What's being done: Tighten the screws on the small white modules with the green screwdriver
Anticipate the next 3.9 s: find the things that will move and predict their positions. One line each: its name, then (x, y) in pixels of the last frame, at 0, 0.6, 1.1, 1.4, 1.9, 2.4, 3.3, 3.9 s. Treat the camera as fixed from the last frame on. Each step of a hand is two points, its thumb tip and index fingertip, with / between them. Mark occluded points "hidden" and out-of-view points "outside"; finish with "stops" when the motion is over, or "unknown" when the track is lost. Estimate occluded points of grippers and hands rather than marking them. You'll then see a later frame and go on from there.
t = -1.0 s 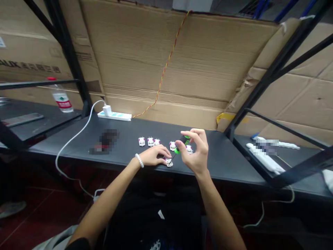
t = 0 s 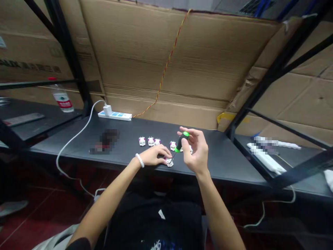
right hand: (182, 140)/(185, 131) (182, 140)/(182, 130) (182, 138)/(182, 129) (180, 139)/(182, 129) (186, 139)/(181, 126) (182, 139)/(182, 127) (184, 139)/(183, 125) (186, 139)/(187, 123)

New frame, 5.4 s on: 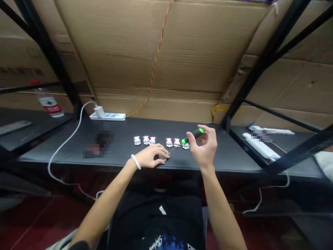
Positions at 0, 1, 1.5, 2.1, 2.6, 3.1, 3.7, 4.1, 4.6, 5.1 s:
green and black screwdriver: (189, 138) (197, 138) (202, 138) (208, 137) (210, 136) (209, 137) (190, 144) (187, 144) stops
small white and pink module: (163, 158) (163, 156) hidden hidden (162, 143) stops
small white and pink module: (152, 140) (152, 140) (152, 140) hidden hidden (153, 142) (170, 161) stops
left hand: (166, 163)/(171, 160) (166, 160)/(171, 157) (168, 157)/(172, 158) (161, 147)/(164, 149) (163, 147)/(167, 146) (151, 146)/(154, 142) (169, 166)/(172, 159) stops
right hand: (189, 134)/(197, 127) (198, 132)/(207, 127) (203, 132)/(212, 126) (209, 131)/(219, 125) (212, 130)/(221, 125) (210, 131)/(220, 126) (192, 140)/(195, 128) (188, 142)/(191, 129) (188, 142)/(192, 129) (187, 144)/(192, 130)

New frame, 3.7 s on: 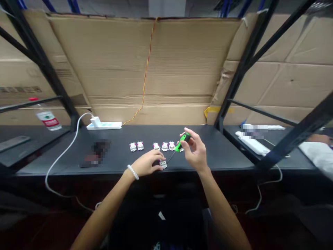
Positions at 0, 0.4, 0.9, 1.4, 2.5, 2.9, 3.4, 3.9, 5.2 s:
right hand: (181, 142)/(183, 130) (178, 144)/(180, 132) (178, 144)/(180, 132) (176, 146)/(179, 132) (175, 141)/(176, 131) (174, 141)/(176, 130) (175, 142)/(178, 130) (180, 141)/(177, 128) (179, 141)/(178, 127)

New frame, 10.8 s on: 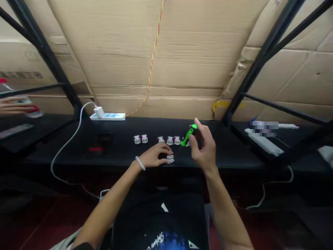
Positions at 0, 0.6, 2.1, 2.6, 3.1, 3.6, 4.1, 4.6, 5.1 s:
green and black screwdriver: (186, 140) (187, 140) (194, 138) (196, 137) (181, 140) (178, 142) (174, 142) (167, 141) (167, 141)
left hand: (171, 164)/(173, 157) (172, 163)/(174, 157) (169, 154)/(167, 158) (170, 150)/(172, 153) (163, 158)/(169, 156) (163, 158)/(169, 156) (164, 158)/(168, 158) stops
right hand: (190, 136)/(194, 118) (190, 137)/(194, 120) (197, 134)/(203, 118) (200, 133)/(206, 118) (180, 138)/(186, 124) (178, 139)/(183, 125) (177, 140)/(175, 126) (166, 137)/(165, 126) (168, 134)/(165, 123)

